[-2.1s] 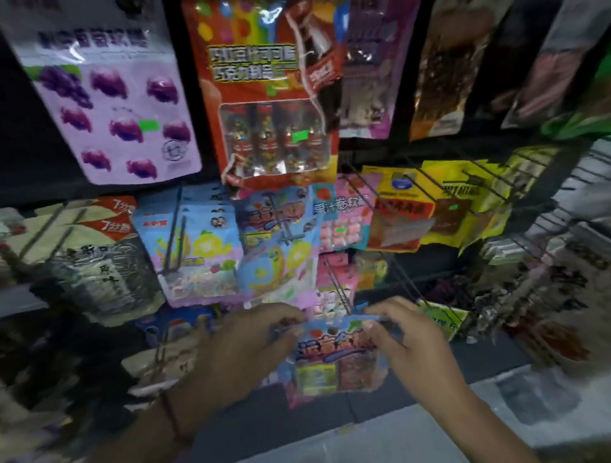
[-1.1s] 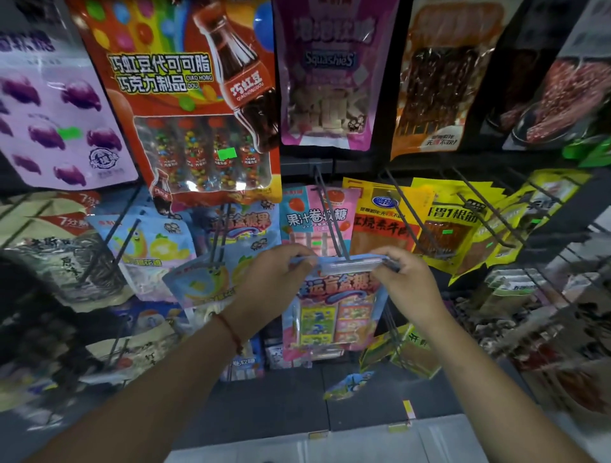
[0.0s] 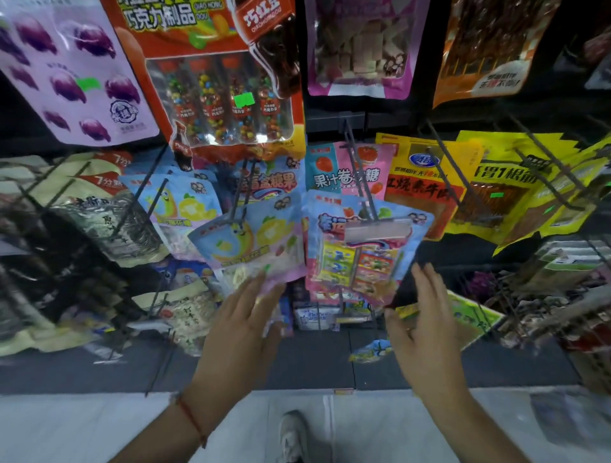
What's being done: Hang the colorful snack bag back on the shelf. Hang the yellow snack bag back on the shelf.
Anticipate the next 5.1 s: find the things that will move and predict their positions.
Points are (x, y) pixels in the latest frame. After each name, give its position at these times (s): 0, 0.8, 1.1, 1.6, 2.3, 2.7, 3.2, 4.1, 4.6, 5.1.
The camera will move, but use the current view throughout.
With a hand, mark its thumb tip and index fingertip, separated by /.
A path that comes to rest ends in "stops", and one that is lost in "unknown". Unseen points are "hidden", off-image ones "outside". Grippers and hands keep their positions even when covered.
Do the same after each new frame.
clear bag of yellow dried mango: hidden (238, 299) (238, 299) (238, 299) (238, 299) (243, 302) (238, 341) outside outside outside
left hand: (277, 320)/(278, 282) (118, 386)/(123, 339) (98, 380)/(105, 333) (117, 378)/(130, 332) (185, 338)/(190, 303) (210, 296)/(215, 275) (202, 323)/(207, 327) outside outside outside
right hand: (390, 305)/(416, 262) (176, 378)/(190, 335) (129, 385)/(149, 338) (179, 420)/(205, 374) (241, 360)/(258, 330) (259, 300)/(257, 290) (260, 328)/(258, 342) outside outside outside

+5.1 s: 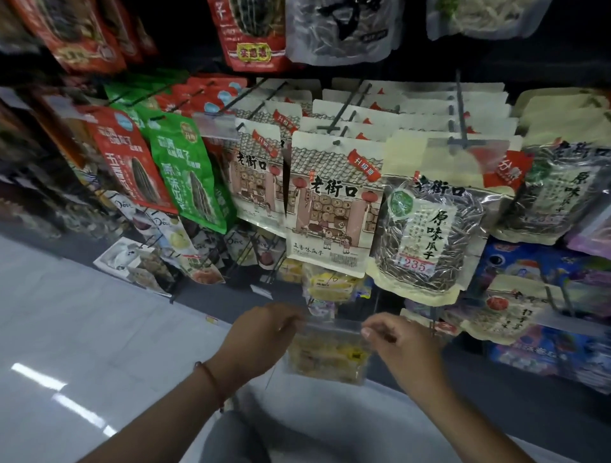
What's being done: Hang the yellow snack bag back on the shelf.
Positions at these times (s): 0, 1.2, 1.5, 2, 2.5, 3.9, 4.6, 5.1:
clear bag of yellow dried mango: (327, 353) (225, 358) (220, 334) (225, 276) (233, 254) (236, 259) stops
left hand: (297, 318)/(306, 320) (195, 339)/(197, 341) (186, 317)/(190, 314) (192, 250)/(194, 253) (204, 227)/(206, 228) (245, 286)/(237, 264) (278, 311)/(279, 286) (307, 294)/(296, 264)
right hand: (362, 331)/(360, 332) (230, 344)/(228, 345) (220, 321)/(216, 322) (224, 253)/(223, 251) (237, 229)/(233, 231) (257, 294)/(258, 270) (296, 320)/(303, 295) (336, 291)/(364, 278)

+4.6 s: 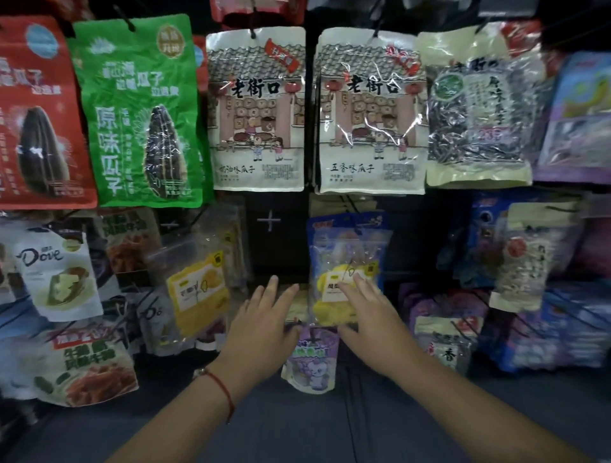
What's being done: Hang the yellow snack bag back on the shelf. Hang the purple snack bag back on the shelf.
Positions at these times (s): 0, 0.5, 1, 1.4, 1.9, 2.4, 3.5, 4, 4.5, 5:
clear bag of yellow dried pineapple: (344, 282) (348, 282) (367, 312) (324, 400) (241, 445) (240, 388) (246, 353) (251, 362) stops
left hand: (302, 320)/(295, 275) (334, 288)/(303, 258) (344, 306)/(343, 304) (292, 391)/(293, 376) (209, 403)/(210, 410) (218, 355)/(220, 359) (223, 351)/(222, 317) (243, 377)/(234, 334) (310, 384)/(301, 341) (306, 346)/(301, 315)
right hand: (338, 321)/(338, 275) (369, 275)/(390, 257) (394, 267)/(385, 273) (351, 344)/(353, 349) (252, 395)/(251, 398) (256, 353)/(256, 353) (268, 328)/(263, 316) (305, 354)/(300, 313) (358, 374)/(360, 338) (331, 337)/(331, 311)

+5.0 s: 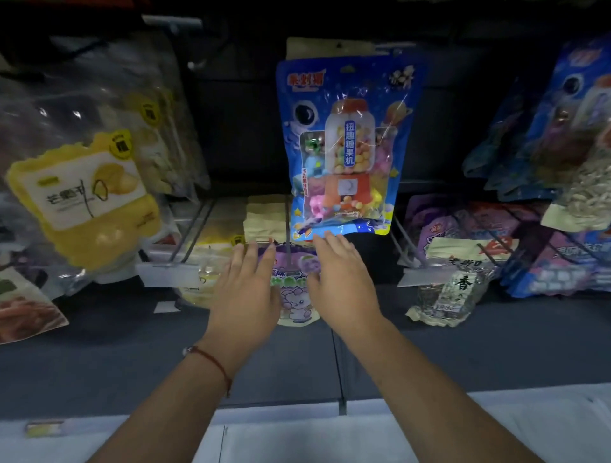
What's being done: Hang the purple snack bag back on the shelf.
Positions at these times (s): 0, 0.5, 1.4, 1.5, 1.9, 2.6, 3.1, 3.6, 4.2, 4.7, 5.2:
purple grape candy pouch: (294, 286) (297, 283) (324, 361) (362, 386) outside (586, 320) (565, 309) (560, 302) (557, 304) (550, 302) (570, 288)
left hand: (277, 278)/(270, 235) (271, 274)/(276, 241) (306, 319)/(311, 325) (344, 334)/(348, 345) outside (564, 284)/(572, 285) (570, 249)/(553, 250) (569, 257)/(552, 261) (568, 255)/(555, 261) (557, 248)/(547, 251) (585, 286)/(577, 256)
right hand: (312, 266)/(314, 231) (311, 258)/(302, 247) (358, 308)/(345, 312) (402, 320)/(384, 319) outside outside (596, 254)/(592, 263) (598, 265)/(592, 271) (593, 265)/(586, 268) (590, 263)/(583, 264) outside

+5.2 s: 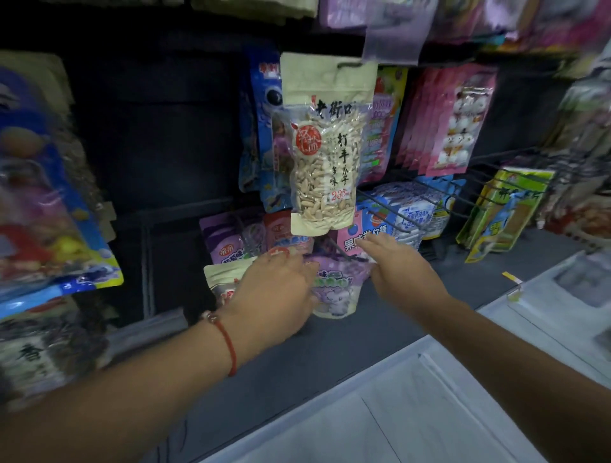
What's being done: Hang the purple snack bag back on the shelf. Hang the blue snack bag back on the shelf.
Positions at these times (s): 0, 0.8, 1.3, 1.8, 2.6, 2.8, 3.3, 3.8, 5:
blue candy machine toy bag: (43, 200) outside (45, 210) (57, 247) (214, 302) (302, 309) (436, 196) (431, 172) (411, 134)
left hand: (316, 290)/(314, 259) outside outside outside outside (198, 350)/(191, 251) (493, 137)/(469, 11) (466, 113)/(454, 64) (299, 187)/(305, 138)
right hand: (376, 264)/(359, 236) outside outside/(47, 170) outside (169, 234)/(203, 233) (347, 232)/(342, 238) (524, 120)/(501, 132) (484, 112)/(477, 117) (367, 147)/(393, 91)

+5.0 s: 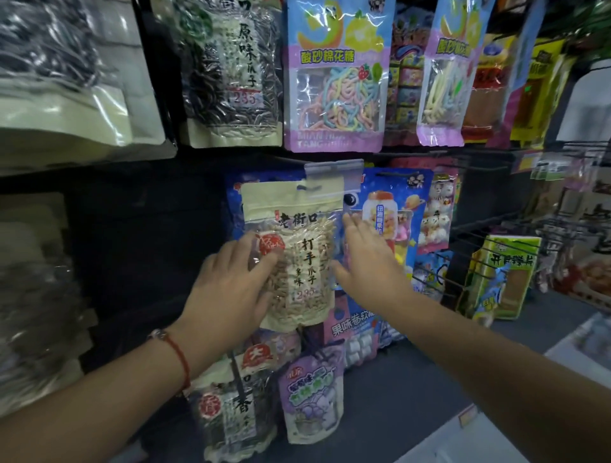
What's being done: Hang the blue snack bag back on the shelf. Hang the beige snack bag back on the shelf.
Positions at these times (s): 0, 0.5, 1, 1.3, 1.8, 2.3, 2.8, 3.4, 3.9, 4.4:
beige sunflower seed bag: (296, 253) (291, 254) (307, 289) (217, 452) outside outside hidden outside outside outside
left hand: (267, 296)/(271, 251) (277, 286)/(269, 240) (284, 316)/(274, 261) outside/(104, 447) outside outside unknown
right hand: (329, 255)/(348, 206) (308, 246)/(331, 236) (337, 269)/(324, 269) (269, 401)/(269, 369) outside outside outside outside outside outside

